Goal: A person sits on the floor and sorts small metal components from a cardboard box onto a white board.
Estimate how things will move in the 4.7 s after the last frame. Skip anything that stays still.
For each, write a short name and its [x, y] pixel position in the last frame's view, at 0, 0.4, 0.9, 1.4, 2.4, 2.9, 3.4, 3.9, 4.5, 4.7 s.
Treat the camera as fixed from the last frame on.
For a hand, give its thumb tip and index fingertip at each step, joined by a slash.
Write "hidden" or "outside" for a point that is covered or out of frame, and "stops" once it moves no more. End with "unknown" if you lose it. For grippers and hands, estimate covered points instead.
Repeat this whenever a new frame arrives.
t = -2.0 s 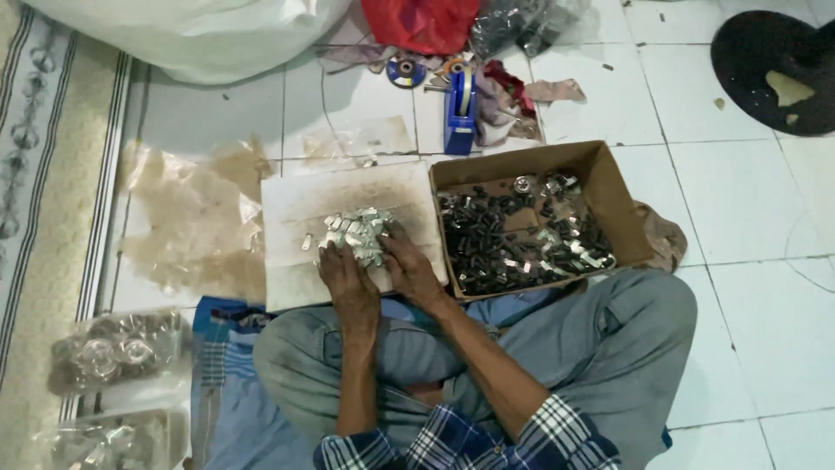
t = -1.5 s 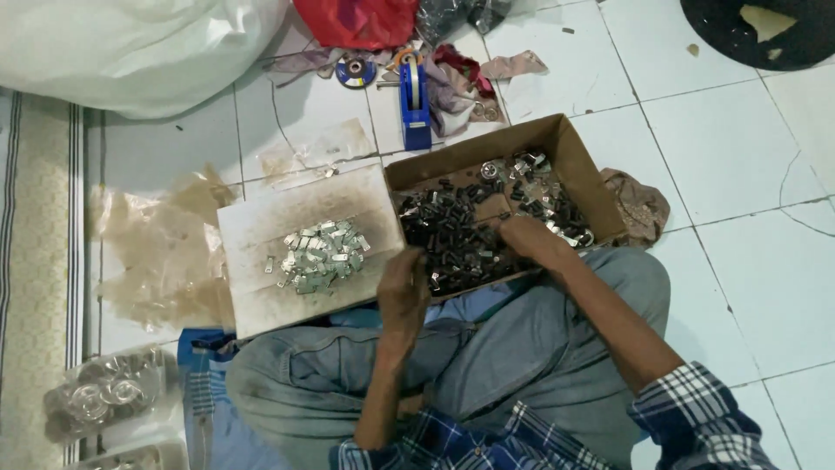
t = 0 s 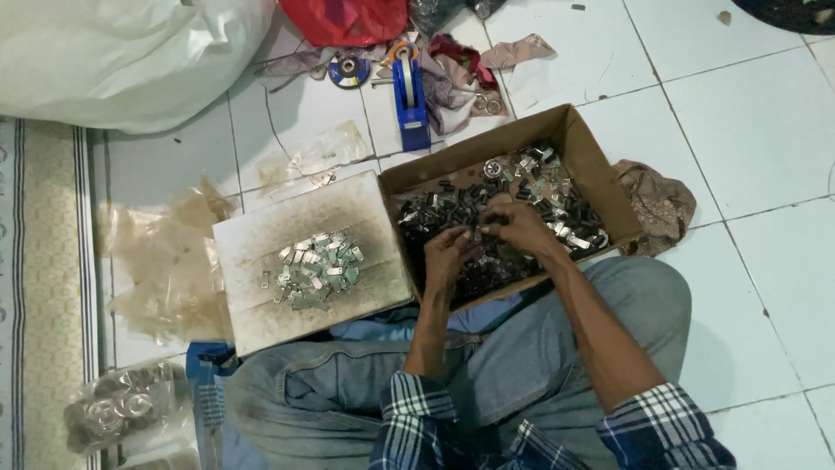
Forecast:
handful of small silver metal plates: [467, 235] [469, 235] [479, 234] [488, 244] [485, 243] stops
left hand: [466, 234]/[466, 230] [473, 238]/[467, 230] [480, 238]/[474, 233] [487, 243]/[484, 238] stops
right hand: [482, 228]/[481, 218] [481, 228]/[483, 221] [493, 232]/[490, 225] [541, 229]/[548, 236] [536, 243]/[544, 240] [535, 247]/[539, 250] [542, 204]/[548, 212] [531, 223]/[534, 210] [531, 216]/[538, 224] [519, 222]/[521, 210]

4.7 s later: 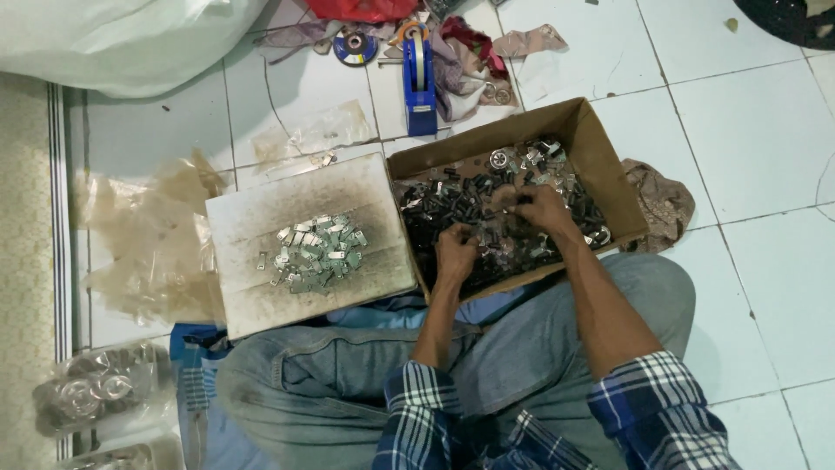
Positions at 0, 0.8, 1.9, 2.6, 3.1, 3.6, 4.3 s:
handful of small silver metal plates: [471, 236] [367, 258] hidden hidden hidden hidden hidden
left hand: [477, 239]/[474, 233] [355, 262]/[353, 246] [483, 250]/[488, 253] [491, 262]/[487, 264] [493, 265]/[493, 263] [489, 264]/[490, 260] [506, 258]/[506, 248]
right hand: [511, 215]/[513, 204] [377, 251]/[377, 232] [544, 239]/[548, 245] [545, 205]/[548, 212] [560, 206]/[561, 215] [546, 214]/[550, 219] [527, 219]/[534, 218]

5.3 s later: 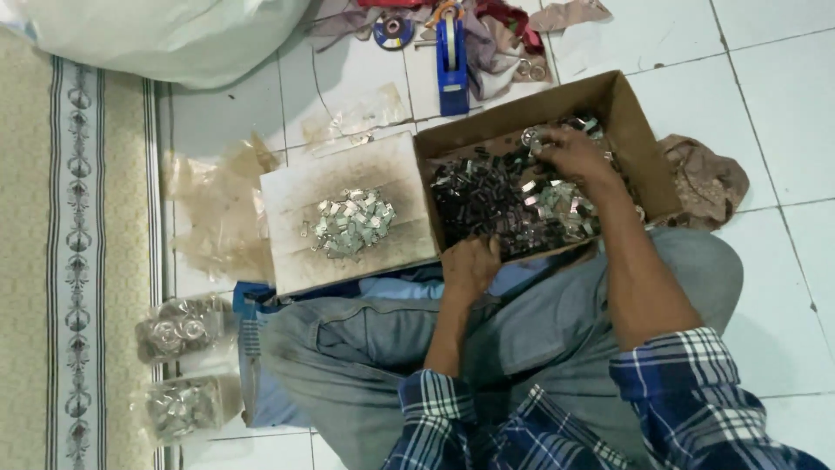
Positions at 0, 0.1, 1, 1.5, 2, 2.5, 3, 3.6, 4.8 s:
left hand: [494, 236]/[483, 256] [492, 237]/[480, 255] [491, 240]/[481, 250] [491, 241]/[481, 255] [489, 237]/[482, 244] [487, 233]/[481, 244] [486, 234]/[480, 242] [460, 202]/[487, 211] [489, 220]/[484, 209]
right hand: [539, 155]/[536, 147] [536, 167]/[533, 165] [546, 187]/[551, 186] [566, 179]/[572, 189] [566, 190]/[570, 194] [535, 201]/[535, 193] [527, 216]/[531, 203] [501, 207]/[495, 201] [501, 208]/[497, 204]

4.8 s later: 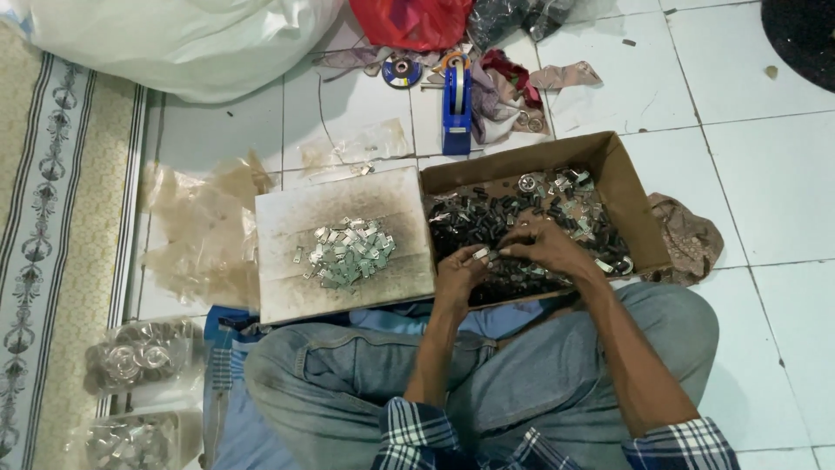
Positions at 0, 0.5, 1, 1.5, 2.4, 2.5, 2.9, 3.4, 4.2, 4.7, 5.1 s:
handful of small silver metal plates: [484, 255] [490, 258] [411, 271] hidden hidden hidden hidden hidden hidden hidden hidden
left hand: [489, 260]/[484, 249] [497, 263]/[493, 253] [397, 268]/[401, 255] [421, 269]/[409, 245] [466, 264]/[461, 245] [464, 263]/[460, 242] [469, 264]/[465, 246] [501, 278]/[502, 264] [490, 264]/[493, 256] [502, 260]/[508, 236] [502, 265]/[502, 243]
right hand: [505, 249]/[501, 244] [506, 263]/[505, 252] [416, 268]/[409, 246] [483, 218]/[491, 208] [472, 272]/[473, 262] [477, 282]/[479, 281] [561, 226]/[564, 227] [549, 255]/[549, 258] [547, 255]/[547, 250] [538, 257]/[539, 243] [567, 228]/[563, 223]

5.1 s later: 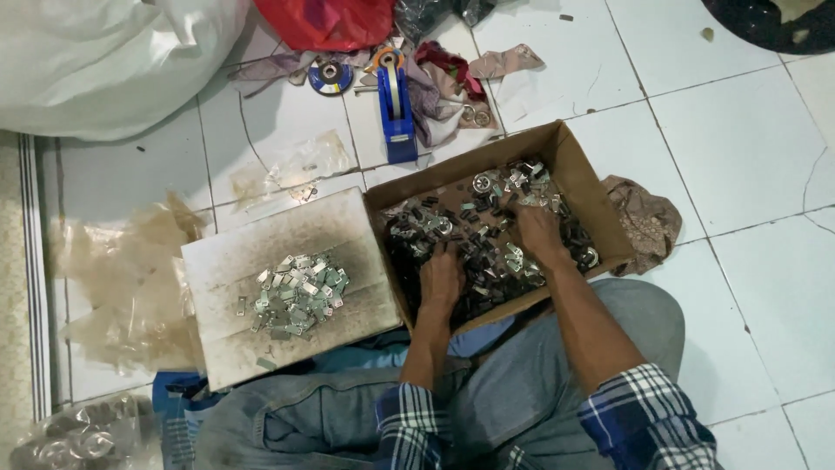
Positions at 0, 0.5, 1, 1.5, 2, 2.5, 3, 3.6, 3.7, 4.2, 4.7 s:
handful of small silver metal plates: hidden hidden hidden hidden hidden hidden hidden [475, 251] [475, 253] [461, 251] [452, 248]
left hand: [457, 269]/[454, 245] [466, 266]/[455, 234] [459, 255]/[462, 243] [458, 250]/[463, 240] [459, 256]/[464, 244] [460, 255]/[465, 245] [460, 253]/[468, 248] [463, 247]/[470, 243] [465, 246]/[472, 244] [459, 250]/[460, 241] [448, 249]/[450, 241]
right hand: [518, 221]/[514, 215] [521, 232]/[528, 241] [523, 237]/[520, 213] [512, 232]/[515, 228] [513, 238]/[515, 236] [512, 243]/[515, 242] [503, 253]/[510, 252] [484, 256]/[485, 250] [483, 257]/[483, 252] [494, 231]/[492, 226] [501, 256]/[499, 237]

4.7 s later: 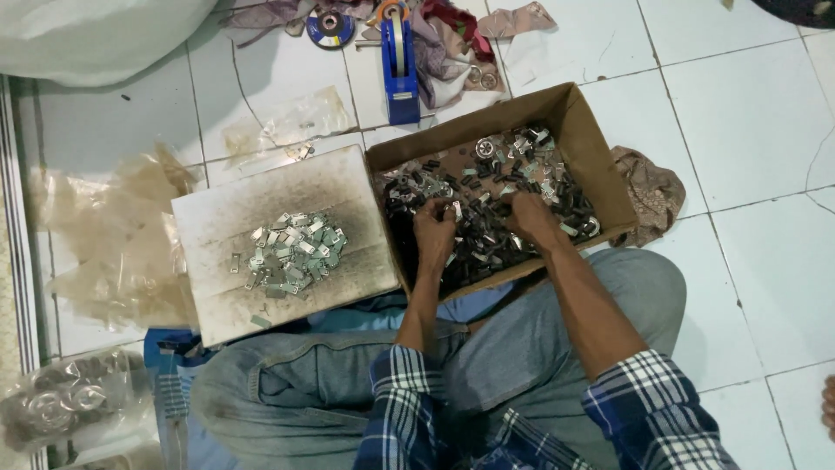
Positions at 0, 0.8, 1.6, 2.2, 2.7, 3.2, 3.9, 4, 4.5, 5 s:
handful of small silver metal plates: [455, 210] [466, 213] [454, 242] hidden hidden hidden hidden hidden hidden hidden
left hand: [451, 210]/[453, 202] [456, 209]/[461, 202] [449, 242]/[451, 223] [280, 287]/[259, 273] [291, 320]/[265, 296] [311, 293]/[287, 261] [438, 241]/[435, 216] [441, 239]/[435, 218] [438, 216]/[435, 218] [437, 219]/[432, 226]
right hand: [502, 222]/[501, 202] [486, 214]/[488, 206] [469, 234]/[461, 223] [326, 238]/[311, 209] [350, 252]/[342, 232] [403, 213]/[399, 197] [485, 195]/[485, 194] [472, 198]/[470, 190] [472, 171]/[475, 137] [486, 213]/[485, 214]

